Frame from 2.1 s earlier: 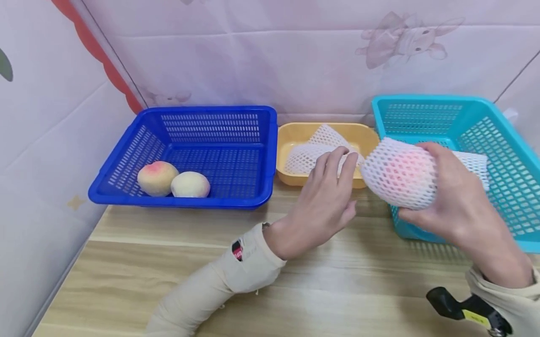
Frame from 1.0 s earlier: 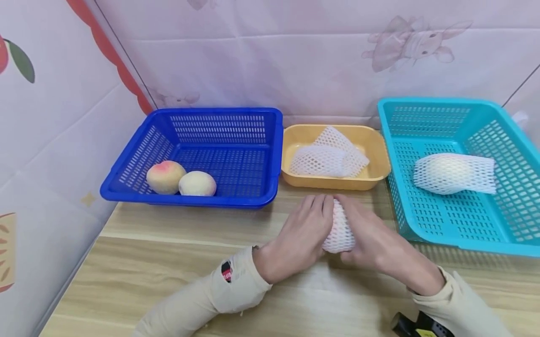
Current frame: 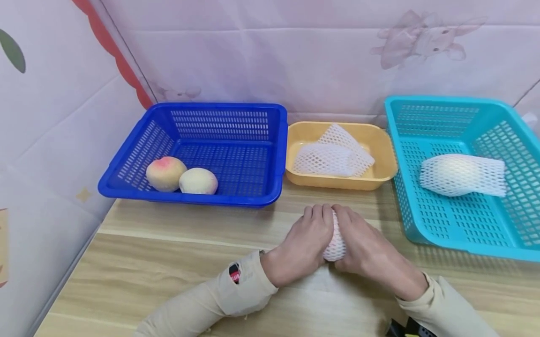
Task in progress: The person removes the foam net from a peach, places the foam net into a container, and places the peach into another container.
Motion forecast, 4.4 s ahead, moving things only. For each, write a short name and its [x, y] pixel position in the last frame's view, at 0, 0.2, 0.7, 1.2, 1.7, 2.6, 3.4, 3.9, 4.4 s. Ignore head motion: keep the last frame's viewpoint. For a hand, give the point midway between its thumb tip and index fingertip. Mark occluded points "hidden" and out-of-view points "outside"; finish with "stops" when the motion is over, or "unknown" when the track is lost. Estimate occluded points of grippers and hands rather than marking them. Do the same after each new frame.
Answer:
pink and cream peach: [336, 237] [335, 238] [333, 237] [333, 233] [338, 223] [339, 200] [336, 183] [335, 183] [329, 184]
white foam net: [335, 240] [334, 242] [333, 241] [333, 235] [337, 225] [333, 201] [332, 185] [329, 185] [323, 188]
left hand: [322, 229] [320, 227] [319, 225] [321, 223] [327, 216] [300, 186] [299, 181] [304, 179] [312, 184]
right hand: [330, 235] [326, 235] [324, 234] [326, 230] [332, 220] [338, 201] [334, 186] [329, 189] [326, 189]

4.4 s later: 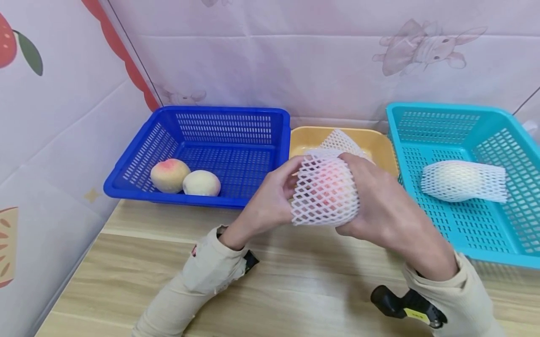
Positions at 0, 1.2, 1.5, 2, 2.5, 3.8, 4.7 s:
pink and cream peach: [332, 187] [312, 171] [309, 169] [306, 165] [302, 161] [289, 153] [292, 157]
white foam net: [326, 191] [318, 173] [318, 172] [321, 168] [330, 163] [383, 128] [370, 150]
left hand: [315, 187] [299, 170] [297, 169] [292, 164] [290, 159] [280, 148] [283, 153]
right hand: [329, 192] [347, 180] [350, 176] [359, 172] [370, 162] [388, 134] [359, 168]

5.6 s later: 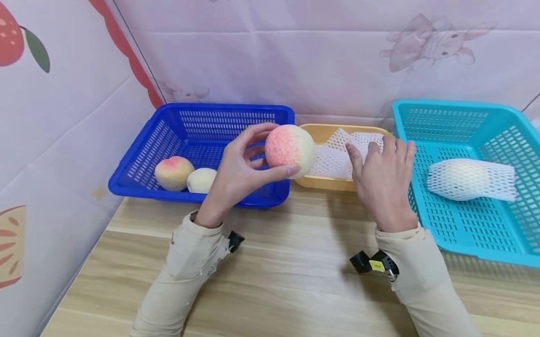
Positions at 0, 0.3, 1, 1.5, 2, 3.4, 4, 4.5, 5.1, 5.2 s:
pink and cream peach: [290, 152] [281, 149] [267, 156] [253, 166] [244, 168] [239, 175] [241, 180] [240, 183] stops
white foam net: [367, 145] [365, 144] [362, 144] [382, 151] [378, 156] stops
left hand: [281, 147] [275, 144] [266, 152] [253, 162] [244, 166] [239, 171] [239, 175] [237, 167] [241, 166] [243, 165]
right hand: [357, 151] [356, 145] [356, 142] [334, 145] [285, 175] stops

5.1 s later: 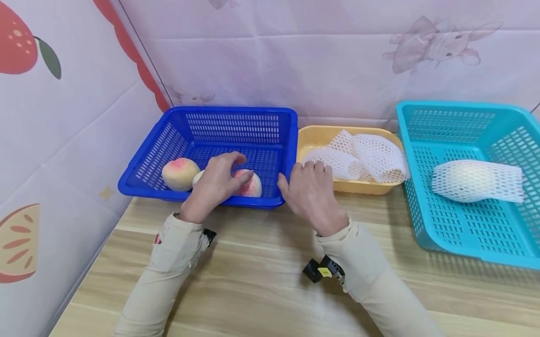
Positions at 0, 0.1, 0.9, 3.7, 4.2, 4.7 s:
pale cream peach: [467, 180] [467, 180] [467, 180] hidden hidden [470, 166]
white foam net: [477, 181] [477, 181] [477, 181] hidden hidden [464, 167]
left hand: [245, 167] [247, 166] [280, 167] [420, 216] stops
right hand: [286, 178] [286, 177] [302, 167] unknown

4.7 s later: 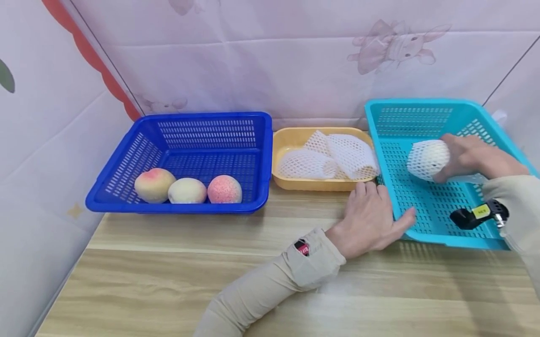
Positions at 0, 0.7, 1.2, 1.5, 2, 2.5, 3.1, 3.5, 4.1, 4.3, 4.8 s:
pale cream peach: [433, 159] [428, 150] [412, 149] [395, 158] [367, 177] [335, 200] [319, 225] [318, 229] stops
white foam net: [428, 160] [423, 150] [407, 149] [392, 158] [368, 178] [336, 201] [319, 227] [319, 230] stops
left hand: [391, 209] [392, 207] [372, 170] [366, 163] [350, 173] [320, 195] [305, 220] [305, 228] stops
right hand: [434, 162] [423, 153] [404, 152] [386, 161] [355, 177] [326, 198] [311, 224] [310, 228] [312, 230] stops

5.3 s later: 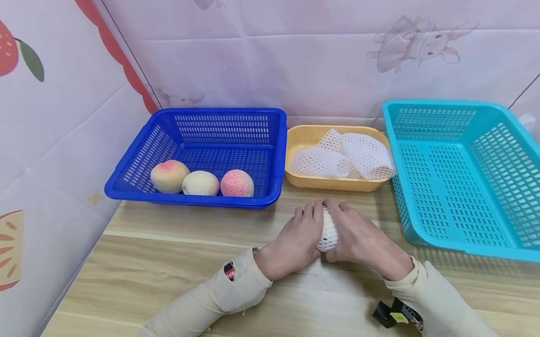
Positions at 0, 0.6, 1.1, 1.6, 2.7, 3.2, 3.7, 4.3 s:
pale cream peach: [327, 229] [326, 229] [325, 223] [332, 208] [321, 196] [314, 185] [310, 181] [307, 179]
white foam net: [327, 231] [326, 230] [322, 224] [329, 209] [320, 199] [322, 186] [321, 181] [325, 180]
left hand: [315, 226] [308, 223] [297, 220] [308, 201] [315, 196] [303, 182] [301, 179] [297, 177]
right hand: [322, 230] [320, 231] [321, 225] [329, 210] [319, 198] [322, 189] [336, 185] [341, 182]

